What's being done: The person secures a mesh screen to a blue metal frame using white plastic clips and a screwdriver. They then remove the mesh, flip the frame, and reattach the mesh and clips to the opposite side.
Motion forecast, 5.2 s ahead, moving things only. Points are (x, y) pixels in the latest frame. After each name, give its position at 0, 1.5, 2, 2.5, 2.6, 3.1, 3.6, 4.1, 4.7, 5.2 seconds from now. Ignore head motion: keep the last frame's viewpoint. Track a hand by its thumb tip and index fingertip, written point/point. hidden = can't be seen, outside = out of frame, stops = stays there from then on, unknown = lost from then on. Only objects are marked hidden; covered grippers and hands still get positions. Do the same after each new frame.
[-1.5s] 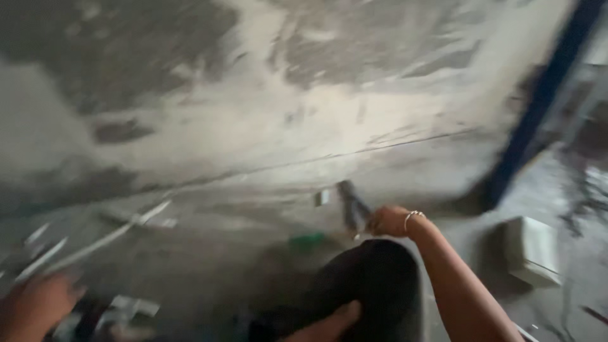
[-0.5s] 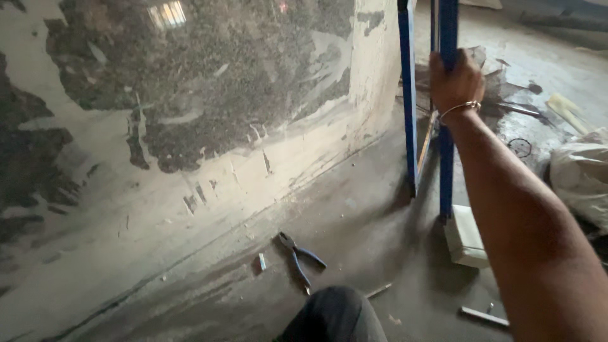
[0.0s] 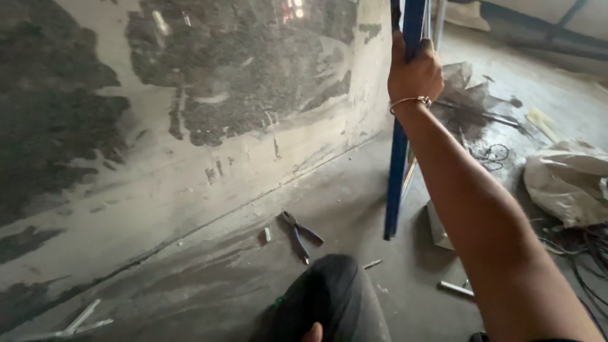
blue metal window frame: (409, 109) (164, 138) (151, 147) (145, 156) (141, 156) (154, 160) (173, 159) (136, 164) (106, 187) (106, 187)
thin wooden beading strip: (409, 178) (164, 261) (181, 234) (184, 232) (182, 232) (193, 237) (204, 236) (169, 243) (161, 257) (161, 257)
left hand: (274, 327)/(273, 305) (78, 216)/(60, 219) (27, 217)/(1, 225) (29, 216)/(5, 227) (27, 217)/(1, 228) (48, 231)/(20, 237) (71, 210)/(36, 216) outside outside outside
right hand: (398, 35)/(414, 52) outside/(2, 83) (182, 238)/(190, 227) outside outside (223, 249)/(225, 244) (215, 251)/(215, 248) (222, 248)/(226, 241) (258, 244)/(260, 233) (258, 243)/(258, 234)

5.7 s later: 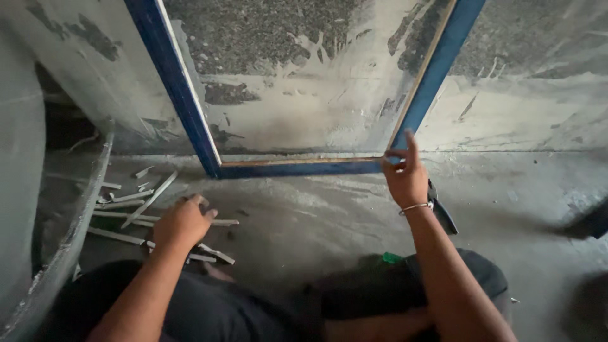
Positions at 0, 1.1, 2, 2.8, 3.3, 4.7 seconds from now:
blue-handled pliers: (440, 209) (440, 209) (412, 203) (385, 203) (385, 203) (393, 184)
green-handled screwdriver: (391, 258) (391, 258) (300, 184) (341, 125) (358, 123) (372, 114)
left hand: (217, 214)/(205, 206) (245, 215)/(234, 200) (257, 179)/(257, 179) (305, 84)/(300, 92) (349, 94)/(338, 105) (395, 116)/(369, 130)
right hand: (377, 169)/(392, 146) (372, 190)/(376, 175) (404, 200)/(423, 198) (373, 206)/(384, 200) (372, 207)/(385, 201) (387, 193)/(385, 175)

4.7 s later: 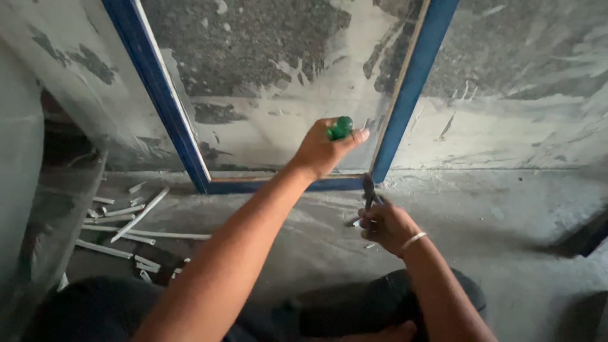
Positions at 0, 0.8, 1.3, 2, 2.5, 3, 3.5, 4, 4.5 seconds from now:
blue-handled pliers: (371, 199) (419, 58) (527, 2) (487, 4) (407, 88) (375, 71) (412, 185) (396, 221) (396, 221)
green-handled screwdriver: (337, 133) (340, 118) (339, 113) (339, 109) (342, 110) (341, 108) (340, 118) (336, 129) (328, 195)
left hand: (366, 135)/(344, 148) (360, 121)/(350, 133) (357, 114)/(349, 126) (357, 112)/(350, 120) (357, 112)/(349, 123) (357, 112)/(349, 122) (353, 132)/(340, 125) (285, 190)/(273, 175) (287, 191)/(273, 181)
right hand: (368, 208)/(368, 191) (443, 84)/(441, 81) (441, 37)/(431, 42) (446, 38)/(431, 34) (436, 99)/(441, 95) (411, 88)/(416, 76) (420, 201)/(429, 194) (368, 93)/(365, 88) (330, 208)/(325, 210)

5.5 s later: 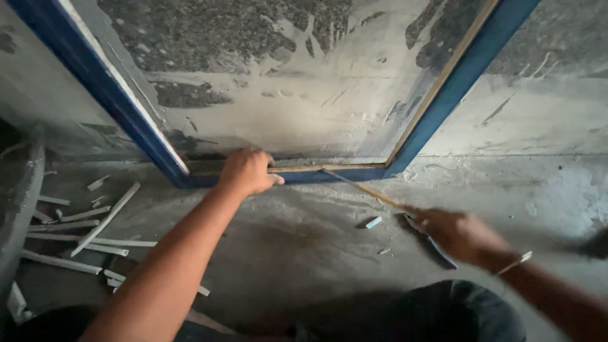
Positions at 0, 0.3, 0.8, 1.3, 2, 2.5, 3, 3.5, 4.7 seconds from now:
green-handled screwdriver: (391, 202) (392, 197) (382, 200) (391, 198) (392, 197) (384, 204) (368, 192) (332, 195) (394, 218)
left hand: (283, 183)/(268, 166) (281, 183)/(267, 163) (279, 184)/(266, 165) (281, 184)/(268, 164) (284, 184)/(266, 165) (283, 185)/(269, 166) (282, 185)/(266, 166) (282, 185)/(266, 166) (278, 169)/(274, 155)
right hand: (416, 227)/(401, 203) (422, 219)/(404, 202) (406, 222)/(395, 204) (419, 223)/(401, 197) (419, 224)/(395, 194) (406, 224)/(400, 216) (399, 209)/(391, 204) (352, 219)/(338, 195) (422, 247)/(417, 235)

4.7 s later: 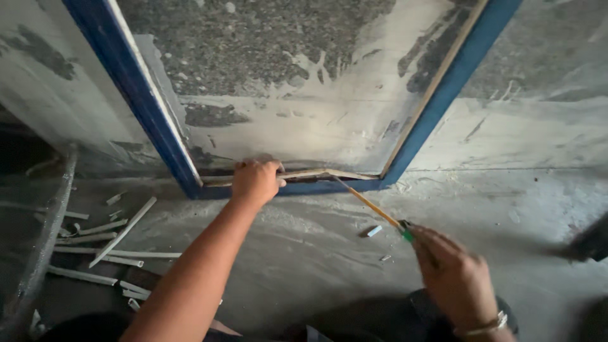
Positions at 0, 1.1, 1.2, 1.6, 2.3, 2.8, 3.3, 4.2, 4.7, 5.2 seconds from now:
blue metal window frame: (295, 85) (295, 85) (295, 85) (295, 85) (300, 92) (302, 92) (312, 87) (296, 81) (269, 80) (265, 80)
green-handled screwdriver: (391, 221) (369, 170) (386, 184) (394, 217) (333, 186) (296, 175) (295, 200) (432, 139) (424, 134) (421, 134)
thin wooden beading strip: (295, 175) (295, 175) (295, 175) (295, 175) (295, 175) (295, 175) (295, 175) (295, 175) (302, 120) (317, 122)
left hand: (283, 183)/(280, 171) (274, 181)/(264, 166) (261, 181)/(252, 164) (201, 196)/(172, 183) (204, 193)/(187, 186) (202, 193)/(186, 188) (204, 193)/(186, 189) (253, 191)/(252, 194) (316, 130)/(311, 134) (330, 140)/(327, 141)
right hand: (418, 243)/(414, 233) (388, 170)/(404, 162) (413, 202)/(416, 193) (418, 238)/(412, 219) (355, 195)/(345, 182) (307, 180)/(303, 172) (321, 206)/(314, 195) (412, 178)/(424, 173) (387, 180)/(395, 174) (383, 180)/(389, 176)

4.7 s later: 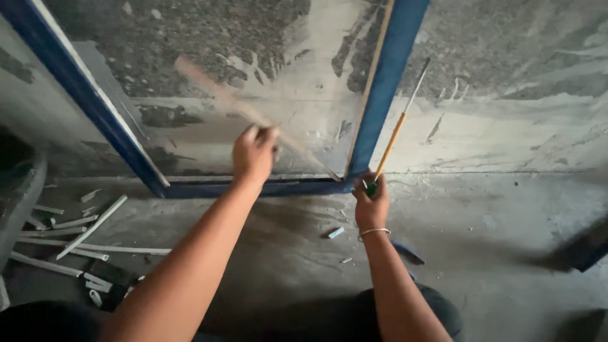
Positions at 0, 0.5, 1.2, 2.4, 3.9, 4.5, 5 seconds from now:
blue metal window frame: (237, 85) (235, 86) (223, 84) (212, 86) (213, 94) (252, 75) (313, 11)
thin wooden beading strip: (258, 121) (268, 122) (336, 108) (385, 105) (227, 121) outside hidden
left hand: (277, 131)/(274, 135) (289, 140)/(288, 142) (345, 160)/(342, 151) (355, 169)/(351, 161) (287, 160)/(280, 165) (87, 183)/(73, 177) (153, 88)/(147, 85)
right hand: (358, 182)/(366, 177) (356, 182)/(362, 179) (355, 181)/(362, 173) (354, 183)/(359, 173) (354, 179)/(359, 171) (359, 171)/(366, 160) (442, 110)/(445, 112)

